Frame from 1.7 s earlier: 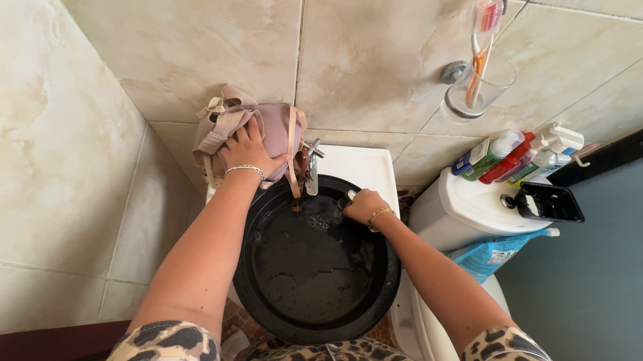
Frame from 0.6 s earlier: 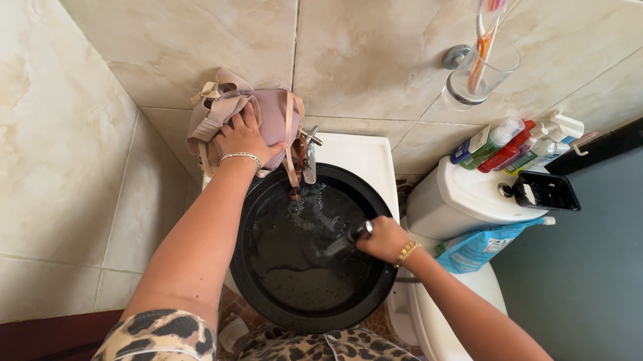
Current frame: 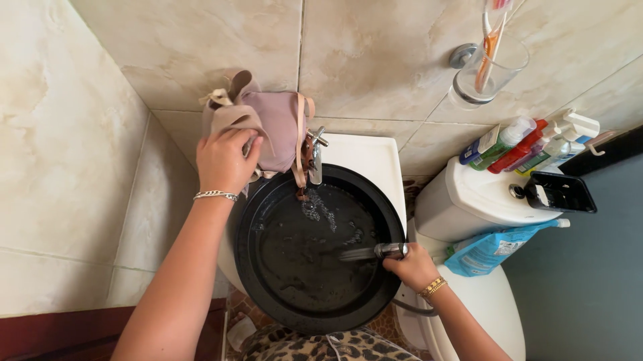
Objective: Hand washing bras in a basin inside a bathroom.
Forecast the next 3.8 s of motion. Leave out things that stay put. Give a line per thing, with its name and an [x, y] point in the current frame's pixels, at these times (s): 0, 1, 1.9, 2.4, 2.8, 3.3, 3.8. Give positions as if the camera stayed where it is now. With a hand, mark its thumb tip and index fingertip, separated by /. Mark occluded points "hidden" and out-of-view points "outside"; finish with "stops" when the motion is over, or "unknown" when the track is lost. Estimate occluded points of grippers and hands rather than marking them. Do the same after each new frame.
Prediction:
left hand: [258, 139]/[253, 135] [253, 215]/[235, 211] [250, 222]/[232, 205] [247, 228]/[232, 214] stops

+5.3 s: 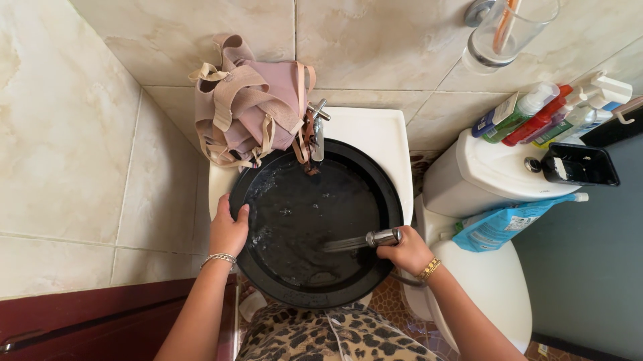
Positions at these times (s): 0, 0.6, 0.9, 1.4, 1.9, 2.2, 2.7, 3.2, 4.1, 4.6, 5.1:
chrome bidet sprayer: [384, 238] [383, 236] [386, 232] [384, 233] [384, 233] [400, 240] [465, 172] [425, 135] [413, 135] stops
bunch of pink and beige bras: [251, 105] [251, 105] [251, 105] [251, 105] [251, 105] [251, 105] [251, 105] [251, 105] [251, 99] [225, 104] [294, 196]
left hand: [246, 206]/[230, 192] [246, 206]/[231, 192] [246, 206]/[229, 192] [245, 206]/[229, 192] [247, 206]/[229, 193] [248, 205]/[229, 191] [240, 211]/[222, 198] [227, 223]/[213, 209] [246, 103]/[189, 75] [201, 98]/[190, 95] [273, 218]/[260, 205]
right hand: [381, 250]/[389, 254] [380, 252]/[387, 255] [380, 244]/[386, 249] [379, 245]/[385, 247] [378, 245]/[384, 246] [387, 256]/[390, 253] [451, 177]/[454, 171] [411, 140]/[413, 134] [417, 161]/[426, 158] [394, 163]/[389, 160] [357, 187]/[351, 172]

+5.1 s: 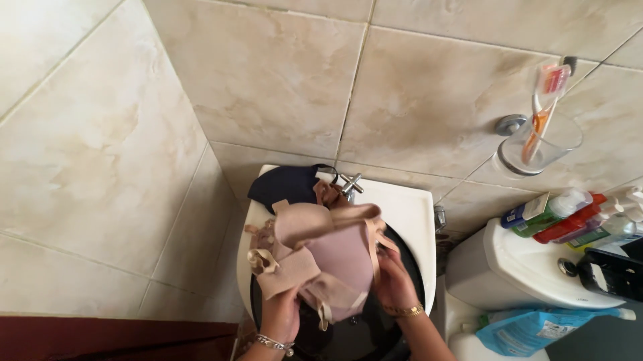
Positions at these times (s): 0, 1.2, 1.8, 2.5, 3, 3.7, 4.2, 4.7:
bunch of pink and beige bras: [320, 259] [320, 289] [336, 303] [333, 299] [335, 300] [338, 310] [337, 307] [340, 303]
navy blue bra: [283, 186] [295, 184] [311, 213] [334, 246] [331, 244] [333, 273] [326, 264] [338, 273]
left hand: [297, 279]/[286, 262] [280, 186]/[250, 178] [284, 204]/[282, 189] [340, 273]/[318, 234] [322, 243]/[300, 227] [318, 226]/[311, 208] [320, 228]/[318, 226] [343, 323]/[330, 246]
right hand: [381, 259]/[376, 243] [354, 305]/[350, 281] [378, 313]/[382, 254] [336, 272]/[363, 243] [341, 259]/[367, 238] [359, 301]/[367, 283] [346, 281]/[383, 231] [346, 233]/[369, 215]

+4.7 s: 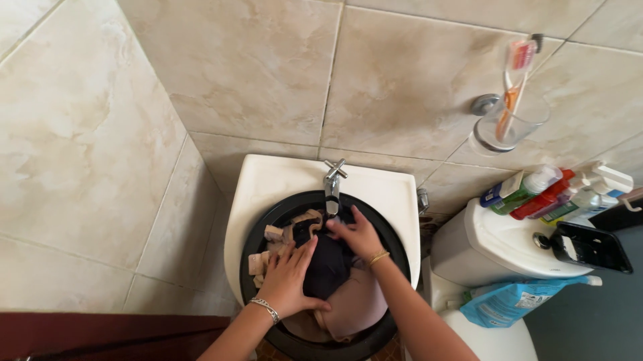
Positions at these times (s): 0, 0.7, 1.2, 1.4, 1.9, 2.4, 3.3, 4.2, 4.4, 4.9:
bunch of pink and beige bras: [327, 293] [326, 290] [328, 287] [328, 289] [333, 291] [324, 290] [329, 284] [337, 266] [334, 265] [329, 274]
navy blue bra: [323, 264] [330, 263] [326, 260] [327, 257] [328, 278] [329, 270] [330, 261] [330, 279] [322, 278] [316, 259]
left hand: [329, 311]/[314, 237] [325, 313]/[324, 238] [318, 285]/[318, 245] [320, 285]/[316, 238] [317, 293]/[301, 260] [341, 284]/[328, 219] [339, 261]/[317, 220] [326, 271]/[304, 265] [319, 288]/[308, 254] [322, 338]/[324, 253]
right hand: [331, 225]/[353, 207] [333, 319]/[336, 243] [330, 290]/[337, 244] [334, 288]/[338, 243] [367, 283]/[371, 246] [333, 256]/[355, 220] [342, 240]/[353, 225] [367, 248]/[383, 248] [359, 277]/[367, 268] [326, 328]/[345, 247]

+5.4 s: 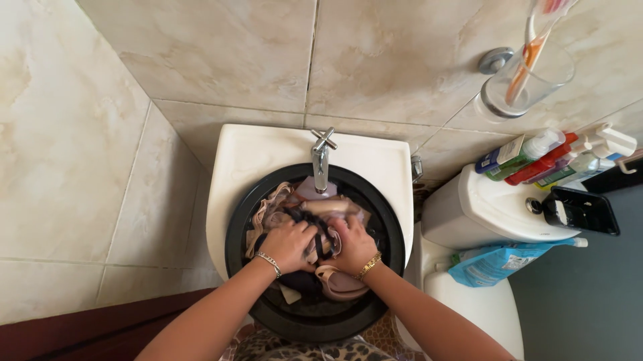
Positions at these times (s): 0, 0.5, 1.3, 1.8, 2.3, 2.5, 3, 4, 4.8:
navy blue bra: [306, 251] [306, 238] [295, 279] [295, 280] [286, 260] [292, 265] [290, 239] [299, 280] [304, 272]
left hand: [309, 264]/[310, 231] [311, 258]/[308, 223] [328, 257]/[319, 196] [330, 252]/[322, 213] [269, 269]/[271, 237] [278, 299]/[280, 257] [307, 281]/[294, 264] [326, 255]/[310, 194] [326, 233]/[315, 197]
right hand: [320, 266]/[330, 223] [327, 249]/[336, 216] [302, 239]/[329, 190] [326, 223]/[333, 214] [356, 280]/[350, 226] [333, 311]/[339, 240] [334, 268]/[334, 238] [310, 235]/[333, 189] [327, 205]/[332, 199]

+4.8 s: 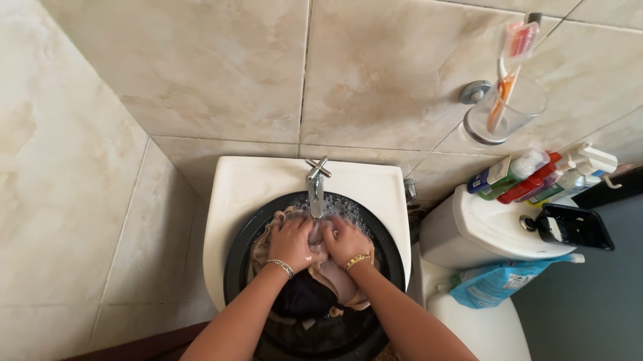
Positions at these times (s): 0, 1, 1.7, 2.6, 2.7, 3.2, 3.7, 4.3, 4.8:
navy blue bra: [304, 296] [301, 303] [301, 303] [301, 303] [300, 296] [289, 278] [314, 287] [297, 262] [300, 293]
left hand: [325, 255]/[313, 219] [321, 259]/[304, 241] [321, 257]/[308, 224] [300, 313]/[299, 261] [301, 334]/[311, 269] [314, 307]/[312, 263] [315, 291]/[323, 238] [319, 324]/[311, 256] [316, 292]/[312, 256]
right hand: [325, 227]/[330, 221] [330, 231]/[332, 213] [318, 231]/[337, 216] [355, 302]/[344, 257] [347, 312]/[340, 262] [325, 305]/[332, 267] [344, 289]/[353, 254] [317, 318]/[322, 252] [317, 291]/[331, 254]

